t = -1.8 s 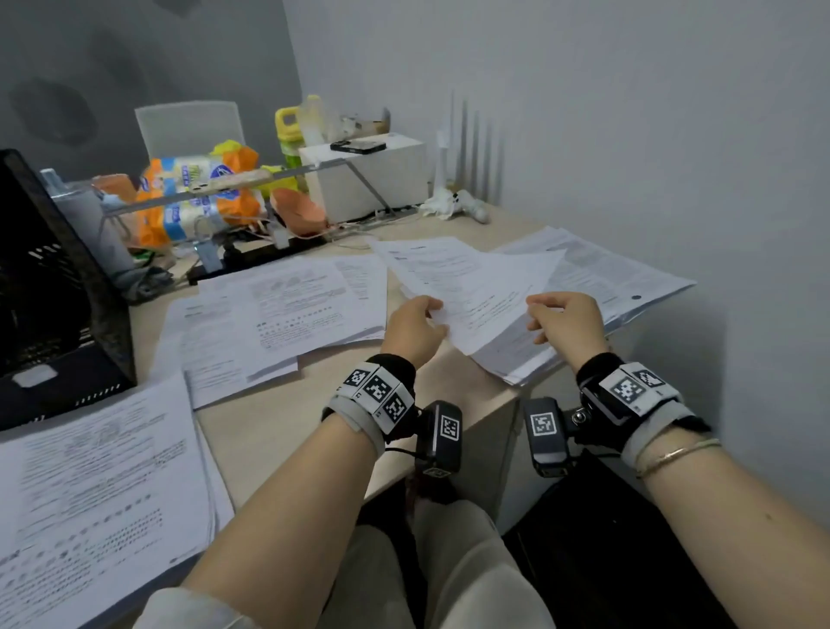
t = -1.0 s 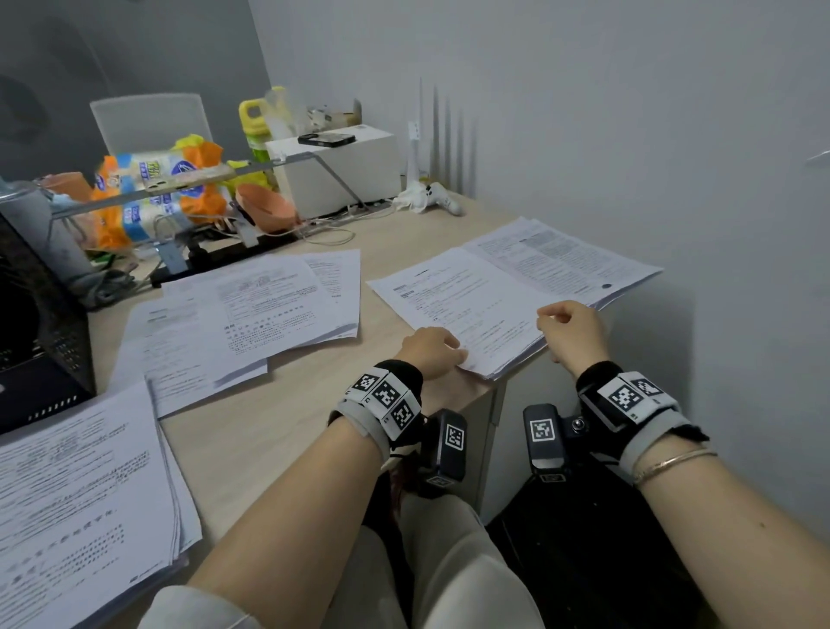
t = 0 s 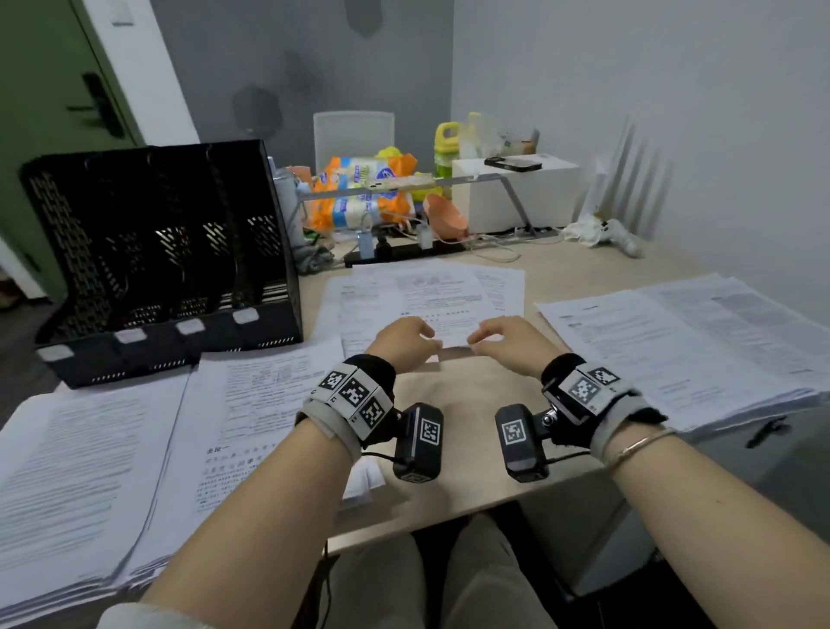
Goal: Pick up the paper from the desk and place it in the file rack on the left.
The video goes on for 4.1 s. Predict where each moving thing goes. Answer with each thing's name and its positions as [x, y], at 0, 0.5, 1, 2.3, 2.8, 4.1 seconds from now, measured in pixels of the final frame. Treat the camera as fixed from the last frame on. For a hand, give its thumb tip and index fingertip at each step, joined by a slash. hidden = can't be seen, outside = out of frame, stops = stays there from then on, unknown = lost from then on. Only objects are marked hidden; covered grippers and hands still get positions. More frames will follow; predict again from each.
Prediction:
printed sheet with table: [438, 298] [435, 304] [462, 327] [471, 332] [456, 275] [245, 349]
left hand: [439, 342]/[430, 336] [392, 368]/[388, 369] [404, 330]/[398, 338] [408, 363]/[427, 356] [381, 338]/[399, 322] [131, 442]/[160, 399]
right hand: [472, 345]/[466, 341] [433, 365]/[447, 362] [488, 337]/[489, 326] [536, 371]/[530, 356] [526, 350]/[513, 339] [338, 377]/[346, 345]

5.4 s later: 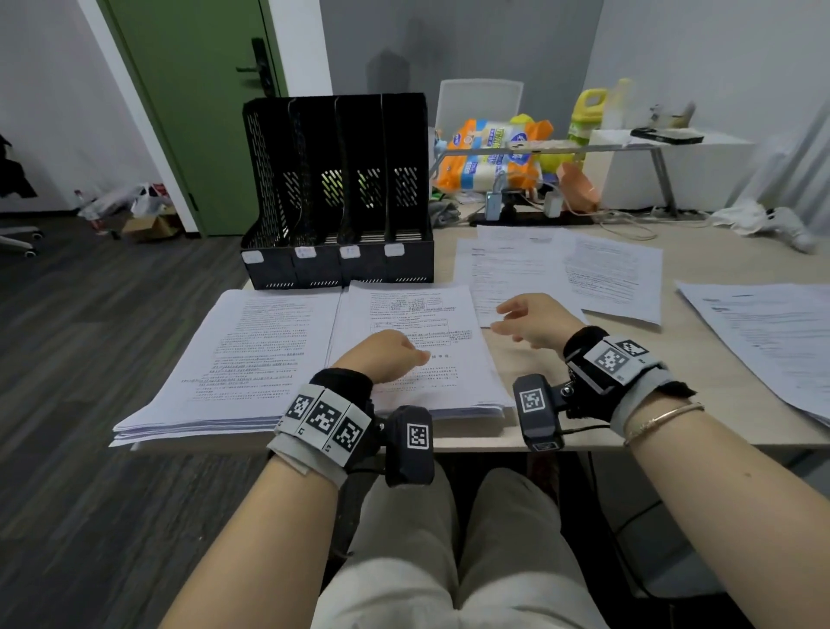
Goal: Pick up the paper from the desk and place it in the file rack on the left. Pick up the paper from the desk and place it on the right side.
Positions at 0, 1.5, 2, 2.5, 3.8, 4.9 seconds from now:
printed paper sheet: [516, 272] [548, 274] [559, 269] [585, 228] [691, 226] outside
left hand: [431, 350]/[421, 362] [509, 315]/[496, 303] [517, 314]/[499, 311] [529, 286]/[521, 282] [627, 285]/[626, 258] [801, 377]/[787, 370]
right hand: [492, 321]/[499, 309] [615, 317]/[614, 311] [639, 319]/[621, 311] [670, 309]/[663, 288] [725, 307]/[710, 300] outside

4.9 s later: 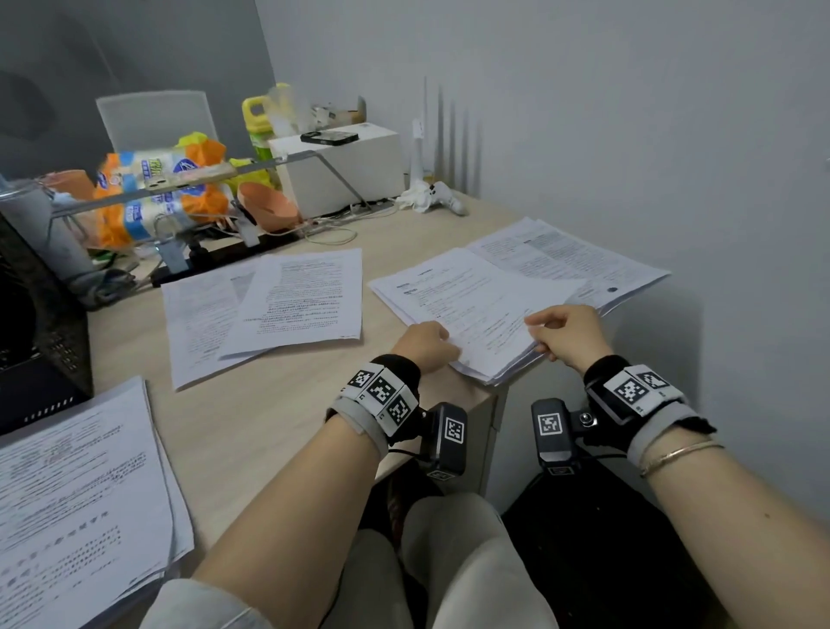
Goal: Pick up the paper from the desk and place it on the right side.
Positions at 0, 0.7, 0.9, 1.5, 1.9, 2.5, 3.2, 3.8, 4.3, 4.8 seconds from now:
printed paper sheet: [473, 309] [451, 311] stops
printed sheet with dense text: [301, 301] [301, 301] [301, 301] [301, 301] [308, 294] [317, 337] [276, 255] [303, 253] [230, 250] outside
left hand: [456, 350]/[451, 343] [403, 337]/[401, 337] [352, 340]/[349, 339] [236, 368]/[236, 371] [208, 354]/[193, 344] [231, 388]/[255, 384] [178, 372]/[200, 340] [195, 374]/[224, 338] [90, 403]/[114, 354] outside
right hand: [532, 331]/[526, 325] [460, 301]/[456, 298] [402, 312]/[399, 305] [286, 368]/[306, 365] [299, 355]/[315, 359] [315, 369]/[329, 383] [334, 347]/[319, 341] [349, 359]/[333, 357] [290, 366]/[283, 322] [46, 433]/[34, 402]

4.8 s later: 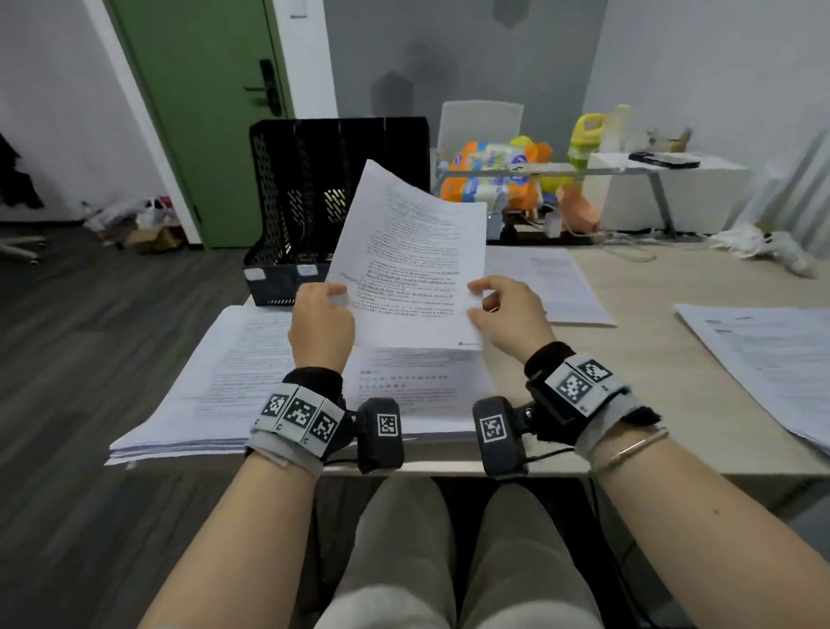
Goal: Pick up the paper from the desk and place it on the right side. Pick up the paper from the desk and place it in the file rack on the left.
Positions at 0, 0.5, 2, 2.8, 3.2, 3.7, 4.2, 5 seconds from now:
printed sheet with dense text: [412, 262] [286, 316] [261, 367] stops
two-column printed sheet: [547, 283] [547, 283] [547, 283] [545, 273] [542, 297] [538, 307] [576, 258] [685, 233]
left hand: [325, 312]/[338, 287] [197, 350]/[206, 331] [391, 291]/[385, 268] [508, 347]/[491, 313] [492, 323]/[502, 321] [500, 342]/[513, 343] [493, 320]/[520, 297] [615, 317]/[642, 304]
right hand: [470, 306]/[466, 285] [347, 353]/[355, 323] [464, 309]/[476, 295] [545, 338]/[563, 340] [579, 322]/[592, 350] [604, 351]/[617, 350] [603, 343]/[602, 341] [781, 304]/[793, 280]

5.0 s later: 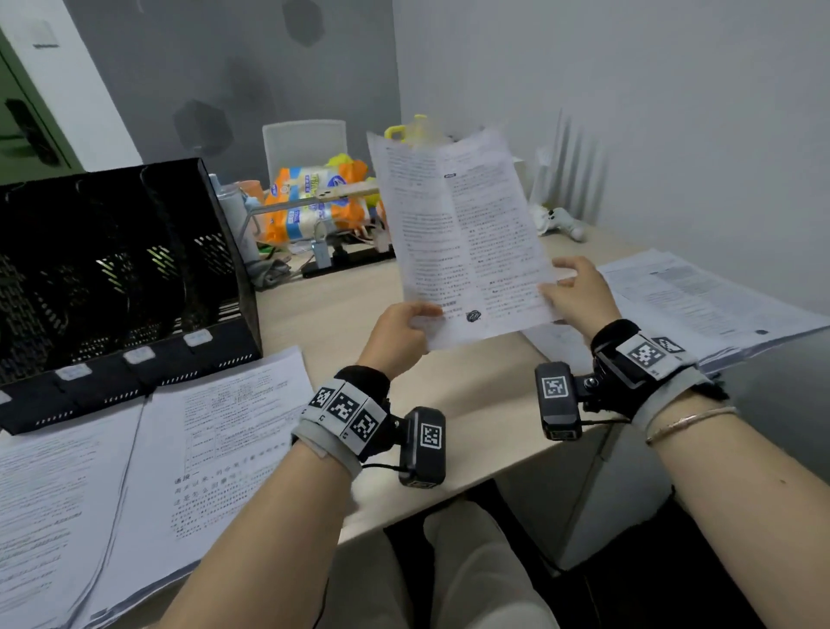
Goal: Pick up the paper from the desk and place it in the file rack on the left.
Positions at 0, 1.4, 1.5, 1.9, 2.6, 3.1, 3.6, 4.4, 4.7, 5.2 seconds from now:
two-column printed sheet: [460, 240] [739, 268] [732, 281] [714, 293] [715, 295] hidden hidden hidden hidden hidden
stack of printed papers: [622, 331] [622, 331] [622, 331] [622, 331] [586, 323] [556, 308] [511, 292] [522, 288] [526, 282] [529, 283]
stack of two-column papers: [707, 298] [707, 298] [707, 298] [707, 298] [717, 298] [700, 285] [643, 265] [641, 263] [650, 258] [632, 270]
left hand: [421, 335]/[443, 314] [699, 378]/[674, 335] [695, 389]/[668, 350] [695, 406]/[665, 354] [660, 380]/[655, 362] [610, 344]/[607, 355] [545, 323]/[542, 327] [589, 323]/[562, 291] [571, 313]/[544, 273] [460, 334]/[433, 291]
right hand: [546, 286]/[551, 261] [778, 322]/[778, 308] [776, 331]/[777, 316] [792, 342]/[791, 320] [761, 366]/[739, 341] [746, 331]/[717, 323] [681, 299]/[663, 298] [664, 306]/[657, 286] [628, 300]/[626, 269] [493, 330]/[488, 292]

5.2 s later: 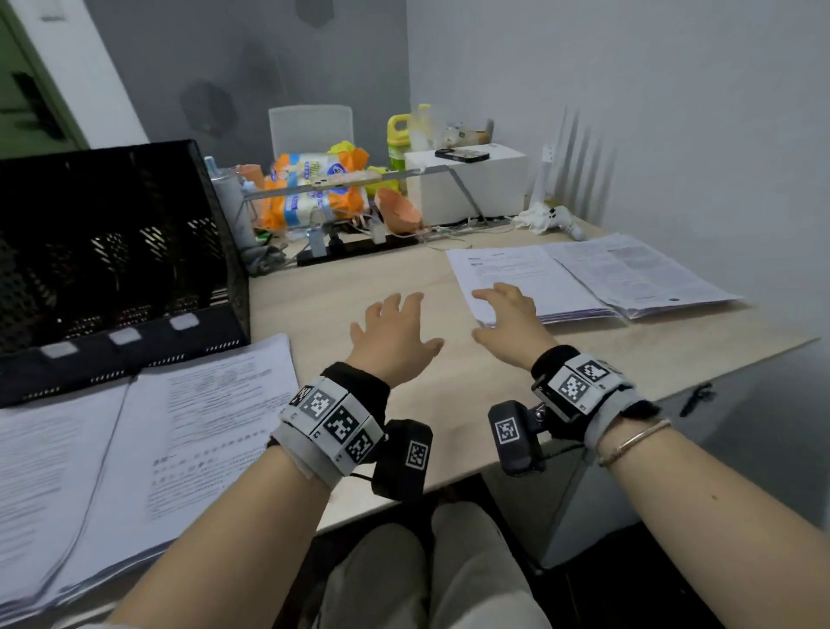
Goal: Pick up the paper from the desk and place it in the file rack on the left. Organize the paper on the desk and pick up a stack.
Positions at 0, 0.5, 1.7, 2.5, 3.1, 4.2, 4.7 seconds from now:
stack of papers with tables: [195, 447] [195, 447] [287, 416] [425, 372] [413, 363] [399, 312] [387, 313]
stack of dense-text papers: [45, 486] [45, 486] outside [216, 433] [229, 441] stops
left hand: [438, 334]/[414, 288] [246, 402]/[225, 351] [129, 504]/[107, 448] [310, 454]/[297, 406] [303, 446]/[290, 385] [305, 424]/[294, 363] [282, 393]/[268, 346]
right hand: [473, 330]/[472, 291] [313, 392]/[308, 353] [141, 581]/[156, 488] [318, 509]/[333, 417] [340, 437]/[347, 393] [379, 350]/[367, 321] [359, 356]/[346, 311]

